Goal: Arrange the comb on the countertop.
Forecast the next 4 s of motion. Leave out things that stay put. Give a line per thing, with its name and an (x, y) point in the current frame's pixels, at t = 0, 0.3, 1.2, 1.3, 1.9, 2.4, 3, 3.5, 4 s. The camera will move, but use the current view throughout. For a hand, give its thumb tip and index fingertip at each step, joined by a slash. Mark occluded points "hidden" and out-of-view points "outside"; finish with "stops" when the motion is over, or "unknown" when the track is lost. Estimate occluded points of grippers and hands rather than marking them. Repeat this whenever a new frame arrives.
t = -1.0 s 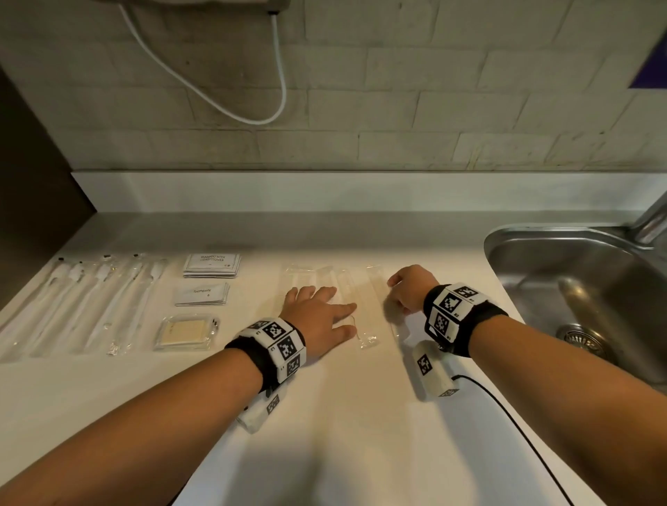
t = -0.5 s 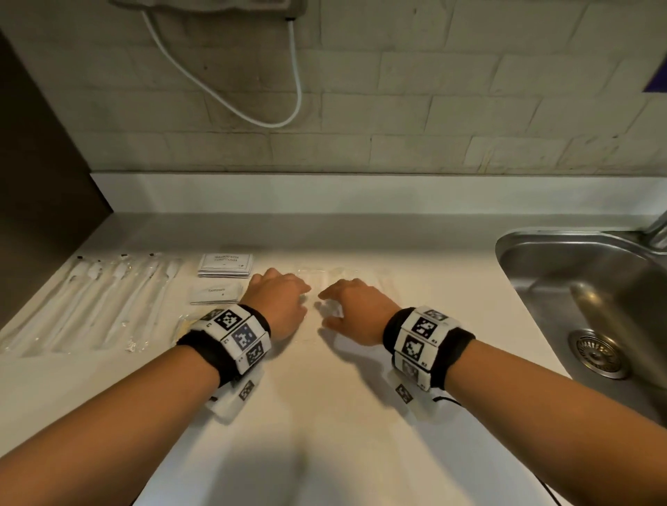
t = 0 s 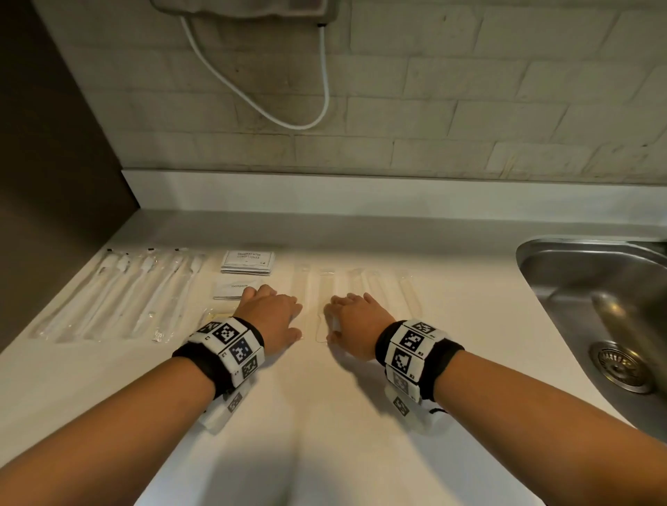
comb in clear wrapper: (378, 292) (378, 292) (378, 292) (378, 292) (378, 292) (389, 308) (380, 306) stops
left hand: (305, 328)/(302, 308) (303, 330)/(300, 312) (302, 329)/(296, 315) (301, 328)/(295, 316) (301, 319)/(290, 323) (373, 333)/(367, 322) (353, 337)/(352, 325) (354, 336)/(357, 320) (369, 331)/(371, 308)
right hand: (330, 330)/(329, 316) (329, 328)/(330, 314) (330, 329)/(329, 318) (330, 329)/(328, 320) (340, 314)/(338, 299) (392, 346)/(393, 328) (377, 339)/(382, 322) (379, 340)/(387, 332) (400, 313)/(393, 306)

